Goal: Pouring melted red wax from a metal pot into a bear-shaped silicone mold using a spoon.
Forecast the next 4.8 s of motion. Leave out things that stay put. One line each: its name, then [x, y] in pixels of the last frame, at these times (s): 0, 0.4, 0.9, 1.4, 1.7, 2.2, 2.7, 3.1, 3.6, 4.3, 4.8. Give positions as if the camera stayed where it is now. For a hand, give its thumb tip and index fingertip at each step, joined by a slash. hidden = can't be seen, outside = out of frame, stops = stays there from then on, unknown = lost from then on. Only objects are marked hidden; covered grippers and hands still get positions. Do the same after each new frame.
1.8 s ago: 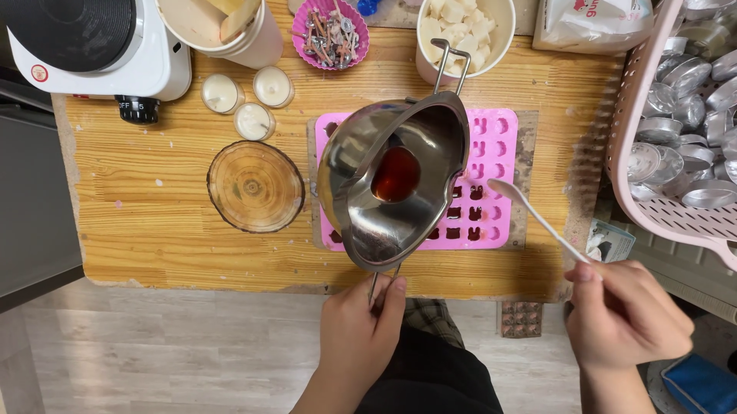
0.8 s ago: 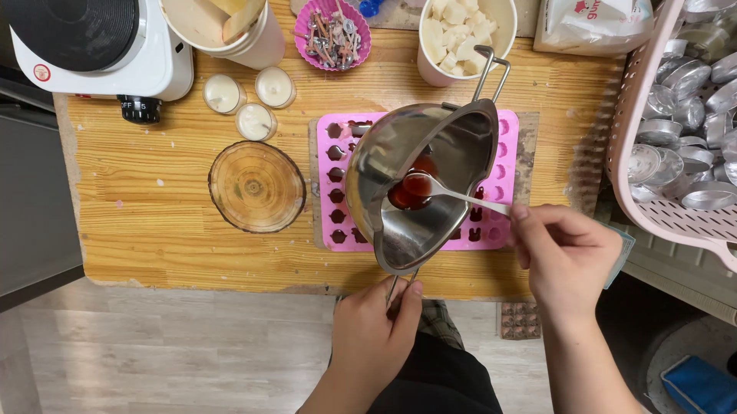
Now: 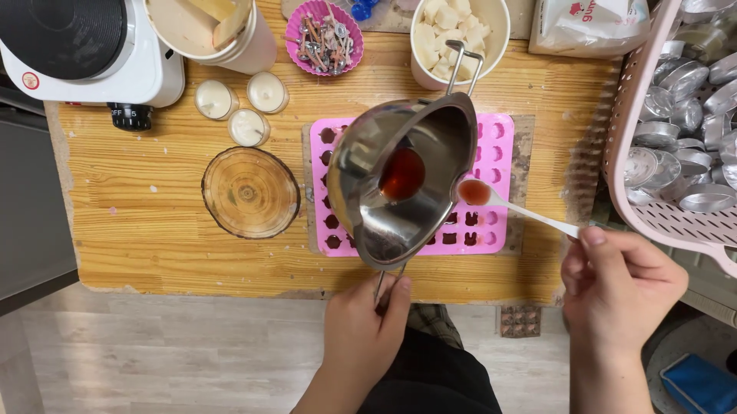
stainless steel melting pot: [402, 181] [386, 178] [387, 178] [391, 178] [393, 179] [394, 179] [395, 179] [408, 182] [410, 183] [382, 182] [383, 180]
small white plastic spoon: [522, 210] [528, 208] [528, 201] [526, 199] [523, 198] [519, 204] [535, 198] [491, 202] [475, 198] [531, 196] [521, 197]
left hand: [406, 280]/[399, 295] [397, 278]/[388, 299] [396, 279]/[389, 300] [397, 280]/[391, 297] [399, 279]/[391, 298] [399, 280]/[388, 302] [400, 279]/[389, 301] [410, 283]/[397, 306] [410, 285]/[397, 307] [392, 282]/[385, 303] [393, 281]/[386, 303]
right hand: [594, 232]/[582, 243] [591, 229]/[581, 240] [588, 222]/[578, 247] [585, 219]/[585, 239] [577, 221]/[584, 237] [553, 234]/[571, 244] [580, 233]/[594, 231] [549, 227]/[559, 230] [541, 214]/[535, 232] [588, 219]/[579, 240] [568, 222]/[571, 239]

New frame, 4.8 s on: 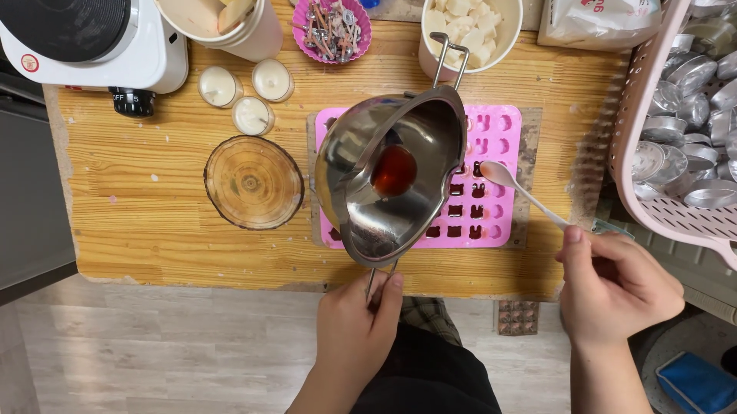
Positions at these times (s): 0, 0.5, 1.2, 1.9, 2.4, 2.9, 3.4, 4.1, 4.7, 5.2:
stainless steel melting pot: [390, 176] [394, 175] [406, 175] [409, 174] [398, 174] [386, 171] [385, 171] [387, 173] [392, 174] [393, 175]
small white plastic spoon: [529, 195] [549, 190] [449, 178] [454, 191] [517, 193] [537, 181] [535, 176] [534, 170] [528, 170] [528, 175]
right hand: [577, 222]/[579, 239] [617, 221]/[612, 232] [508, 197]/[509, 204] [522, 199]/[516, 207] [593, 211]/[580, 225] [603, 202]/[589, 222] [595, 197]/[584, 220] [594, 184]/[594, 211] [576, 182]/[580, 205] [563, 204]/[579, 215]

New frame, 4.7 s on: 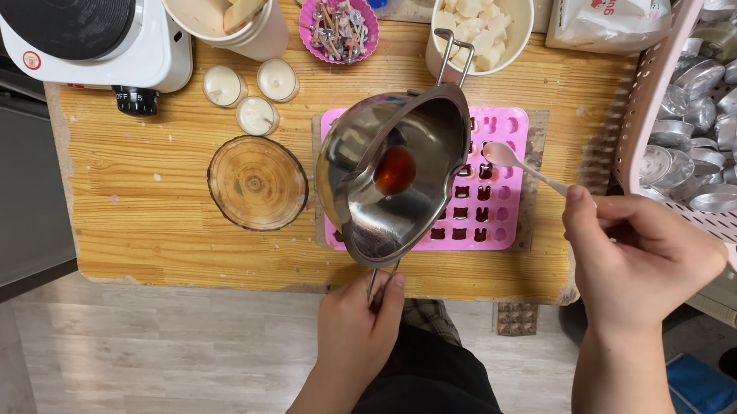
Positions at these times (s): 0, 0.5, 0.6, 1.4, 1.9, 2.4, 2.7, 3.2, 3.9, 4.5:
stainless steel melting pot: [394, 175] [395, 175] [395, 175] [416, 176] [425, 178] [408, 175] [385, 179] [387, 179] stops
small white plastic spoon: [531, 171] [531, 176] [529, 177] [478, 179] [456, 196] [513, 190] [544, 176] [551, 163] stops
left hand: [399, 277]/[388, 301] [400, 277]/[390, 299] [400, 277]/[390, 299] [415, 281]/[401, 306] [420, 283]/[408, 305] [410, 278]/[401, 296] [398, 279]/[391, 297] [395, 277]/[389, 293] stops
right hand: [579, 184]/[583, 207] [566, 206]/[582, 217] [562, 207]/[578, 220] [532, 208]/[539, 216] [521, 209]/[515, 215] [587, 209]/[576, 226] [611, 204]/[604, 224] [612, 188]/[599, 214] [613, 184]/[602, 214] [608, 192]/[602, 210]

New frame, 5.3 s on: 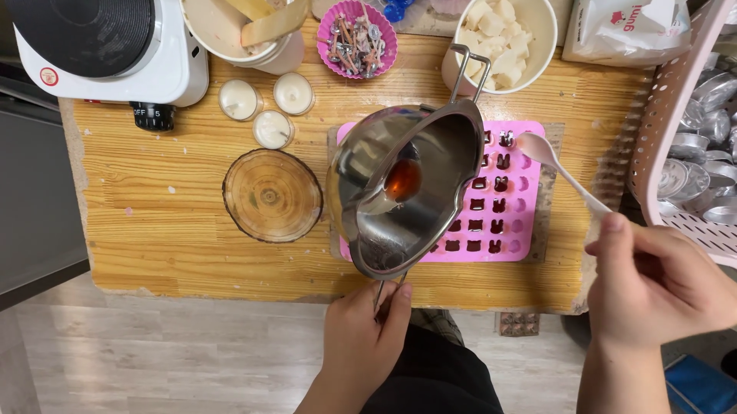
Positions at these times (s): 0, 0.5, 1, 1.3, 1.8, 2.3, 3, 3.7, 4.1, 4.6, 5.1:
stainless steel melting pot: [403, 187] [428, 203] [437, 209] [442, 216] [446, 213] [431, 209] [413, 200] [416, 200] [416, 199] [419, 199] [422, 200]
small white plastic spoon: [565, 175] [509, 218] [486, 219] [476, 233] [479, 237] [541, 250] [541, 262] [547, 267] [549, 269] [545, 270] [544, 283]
left hand: [406, 288]/[396, 307] [426, 302]/[414, 320] [434, 307]/[420, 327] [438, 311]/[427, 327] [440, 313]/[429, 328] [434, 309]/[422, 324] [423, 300]/[414, 320] stops
right hand: [617, 228]/[612, 232] [569, 257]/[572, 262] [534, 247]/[542, 254] [527, 258]/[527, 263] [539, 257]/[535, 263] [612, 277]/[600, 285] [600, 288]/[590, 296] [609, 296]/[602, 310] [607, 297]/[603, 316] [592, 305]/[604, 318] [567, 315]/[587, 326]

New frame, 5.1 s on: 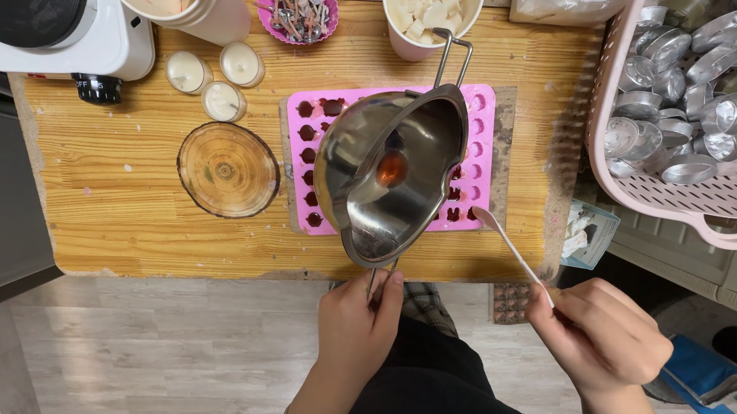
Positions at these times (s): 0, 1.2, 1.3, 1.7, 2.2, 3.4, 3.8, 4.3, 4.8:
stainless steel melting pot: [390, 174] [412, 180] [417, 183] [422, 184] [405, 180] [380, 171] stops
small white plastic spoon: [512, 248] [486, 196] [478, 188] [457, 211] [466, 216] [528, 237] [531, 232] [524, 220] [522, 230]
left hand: [398, 275]/[388, 297] [412, 283]/[400, 300] [413, 286]/[402, 301] [414, 285]/[404, 296] [405, 281]/[395, 297] [391, 273]/[382, 293] stops
right hand: [535, 279]/[554, 288] [537, 232]/[547, 235] [529, 224]/[538, 228] [501, 233]/[501, 240] [531, 237]/[526, 243] [580, 262]/[579, 277] [588, 259]/[586, 277] [571, 247]/[576, 261] [554, 269]/[565, 268]

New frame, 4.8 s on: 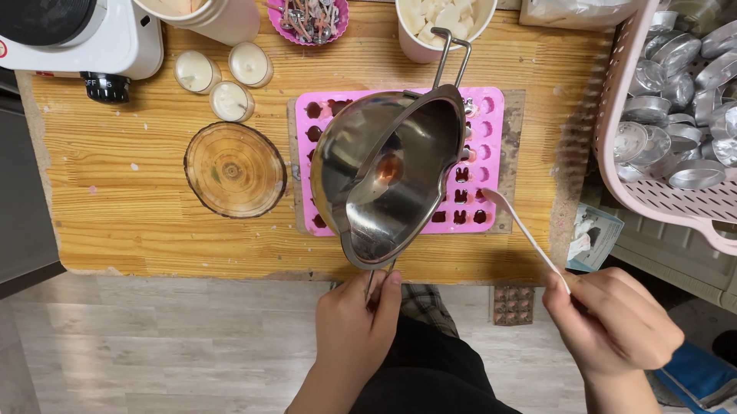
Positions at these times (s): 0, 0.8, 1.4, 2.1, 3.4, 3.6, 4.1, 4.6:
stainless steel melting pot: [388, 174] [434, 180] [439, 180] [419, 177] [434, 177] [436, 177] [431, 176] [452, 151]
small white plastic spoon: [525, 231] [482, 205] [481, 219] [512, 210] [508, 202] [511, 203] [508, 200] [504, 188]
left hand: [397, 275]/[387, 295] [423, 287]/[413, 296] [427, 286]/[418, 288] [410, 279]/[402, 281] [394, 279]/[382, 284] [394, 278]/[380, 284] [389, 276]/[375, 286] [400, 272]/[382, 287]
right hand: [557, 270]/[569, 270] [521, 234]/[531, 236] [543, 235]/[538, 243] [557, 247]/[560, 260] [556, 218]/[550, 229] [549, 213]/[543, 225] [544, 209]/[541, 223] [560, 201]/[552, 215]

